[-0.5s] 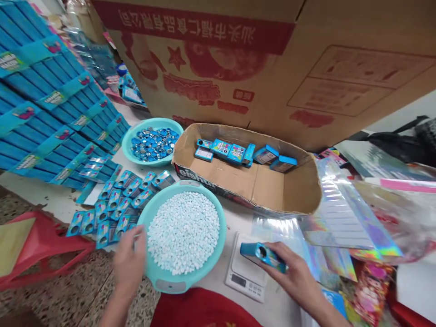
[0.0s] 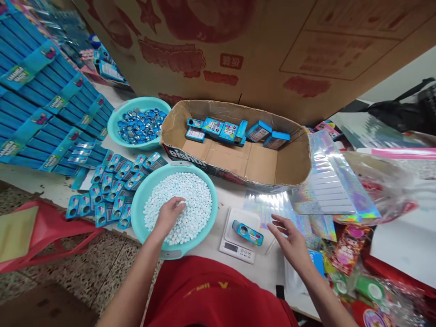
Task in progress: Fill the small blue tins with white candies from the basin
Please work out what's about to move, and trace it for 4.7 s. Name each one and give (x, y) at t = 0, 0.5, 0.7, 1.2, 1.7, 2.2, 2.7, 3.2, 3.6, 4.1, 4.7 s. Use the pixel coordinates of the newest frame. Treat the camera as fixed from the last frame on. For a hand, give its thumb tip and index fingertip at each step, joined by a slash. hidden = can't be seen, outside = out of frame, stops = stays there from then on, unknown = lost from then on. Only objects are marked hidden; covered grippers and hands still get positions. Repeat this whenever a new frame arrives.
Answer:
small blue tin: (247, 233) (247, 233) (247, 232) (199, 220) (248, 234) stops
small blue tin: (241, 131) (241, 131) (241, 131) (241, 131) (241, 131) (241, 131) (245, 132) (242, 132) (242, 170) (210, 210) (204, 208)
handful of white candies: hidden hidden hidden hidden hidden hidden (173, 196) (169, 199) (169, 201) (169, 205) (169, 209)
left hand: (185, 204)/(184, 202) (178, 196)/(176, 204) (179, 193)/(180, 207) (168, 191)/(181, 205) (178, 190)/(174, 188) (186, 192)/(185, 195) (168, 183)/(171, 187) (166, 183)/(170, 191) (172, 187)/(174, 195) (191, 198)/(186, 198) (167, 193)/(172, 198)
right hand: (269, 224)/(270, 217) (261, 235)/(261, 221) (247, 237)/(250, 228) (195, 224)/(198, 216) (245, 236)/(248, 228) (256, 159)/(250, 145) (244, 148)/(237, 142) (243, 138)/(239, 133) (244, 170)/(250, 160) (213, 199)/(213, 194) (198, 213)/(204, 201)

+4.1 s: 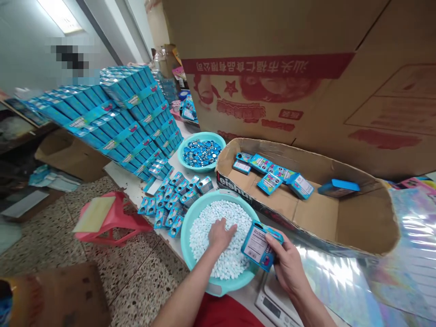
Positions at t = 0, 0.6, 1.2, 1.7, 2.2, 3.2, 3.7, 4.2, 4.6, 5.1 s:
small blue tin: (262, 245) (255, 242) (238, 248) (239, 242) (240, 242) (254, 243) (246, 248) (244, 249) (243, 243) (242, 246)
handful of white candies: (219, 225) (220, 230) (224, 229) (225, 230) (226, 232) (226, 238) (226, 240) (226, 234) stops
left hand: (234, 225)/(228, 223) (222, 214)/(223, 221) (223, 210)/(221, 213) (222, 208)/(224, 218) (220, 211)/(228, 225) (237, 234)/(236, 230) (228, 223)/(225, 226) (224, 213)/(223, 218) (225, 211)/(225, 221) (226, 209)/(227, 219)
right hand: (268, 235)/(266, 229) (249, 244)/(254, 233) (232, 248)/(233, 236) (231, 247)/(233, 234) (232, 247)/(234, 233) (252, 247)/(254, 234) (242, 253)/(242, 240) (239, 252)/(240, 238) stops

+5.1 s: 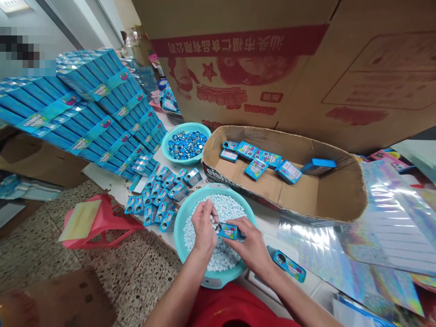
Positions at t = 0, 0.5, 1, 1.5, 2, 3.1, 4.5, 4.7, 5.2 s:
small blue tin: (287, 264) (287, 264) (287, 264) (287, 264) (287, 264) (188, 180) (190, 177) stops
small blue tin: (228, 232) (228, 237) (229, 234) (251, 230) (368, 284) hidden (270, 254) (218, 212) (145, 161)
left hand: (211, 198)/(213, 208) (203, 199)/(206, 206) (208, 202)/(212, 211) (214, 202)/(213, 207) (267, 239)/(273, 232) (191, 187)/(185, 178) (252, 259)/(254, 228) (218, 217)/(218, 203) (151, 164)/(147, 160)
right hand: (225, 236)/(224, 223) (225, 243)/(226, 227) (225, 241)/(228, 227) (250, 241)/(253, 224) (371, 288)/(376, 275) unknown

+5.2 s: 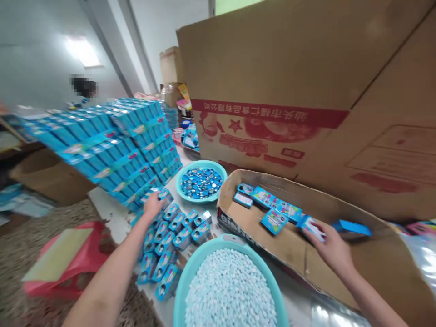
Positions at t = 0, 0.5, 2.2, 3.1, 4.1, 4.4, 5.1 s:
small blue tin: (275, 220) (268, 221) outside hidden (255, 325) (253, 325) (254, 322)
handful of white candies: hidden hidden (229, 312) outside (237, 321) outside outside
left hand: (166, 199)/(163, 194) (202, 271)/(202, 257) (226, 281)/(230, 288) (228, 288)/(227, 289) (230, 276)/(233, 288) (225, 279)/(231, 289) (230, 284)/(242, 297)
right hand: (305, 229)/(309, 226) (265, 222)/(273, 212) outside/(276, 314) unknown

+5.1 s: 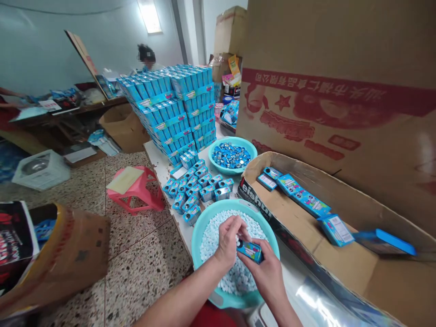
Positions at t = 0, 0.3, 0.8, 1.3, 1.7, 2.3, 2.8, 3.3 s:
small blue tin: (249, 250) (262, 258) (274, 266) (263, 255) (249, 254) (250, 248) (251, 246) (255, 255)
handful of white candies: (238, 240) (237, 239) (235, 238) (234, 238) (237, 232) (239, 231) (244, 233) (243, 233)
left hand: (240, 215)/(246, 228) (233, 212)/(237, 221) (253, 246)/(248, 240) (241, 222)/(238, 228) (239, 213)/(238, 220) (239, 210)/(240, 222) (243, 210)/(242, 222) (244, 209)/(243, 221)
right hand: (240, 250)/(245, 243) (253, 261)/(260, 252) (266, 265)/(274, 256) (256, 255)/(262, 248) (243, 254)/(247, 246) (243, 250)/(246, 242) (245, 250)/(249, 243) (248, 252)/(251, 243)

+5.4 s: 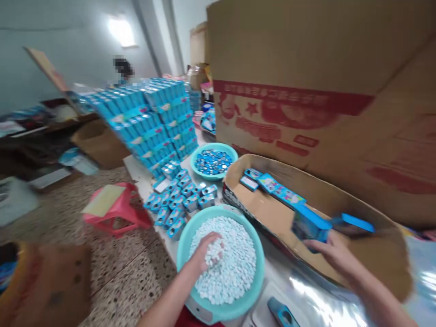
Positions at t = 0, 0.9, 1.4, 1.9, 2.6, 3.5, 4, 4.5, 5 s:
small blue tin: (311, 225) (255, 264) (260, 262) (244, 263) (232, 264) (233, 260) (235, 258) (235, 259) (268, 255)
handful of white candies: (214, 251) (213, 252) (212, 252) (213, 252) (219, 247) (220, 245) (222, 246) (223, 242) hidden
left hand: (220, 236)/(221, 237) (214, 239)/(215, 239) (215, 240)/(217, 241) (216, 236)/(218, 239) (222, 228)/(221, 232) (223, 223)/(223, 230) (224, 223)/(225, 231) (226, 223)/(228, 229) (247, 257)/(243, 244)
right hand: (306, 234)/(306, 231) (255, 269)/(259, 254) (255, 278)/(261, 244) (239, 265)/(246, 253) (226, 267)/(231, 256) (224, 262)/(230, 253) (225, 263)/(231, 253) (226, 259)/(232, 248) (262, 260)/(270, 247)

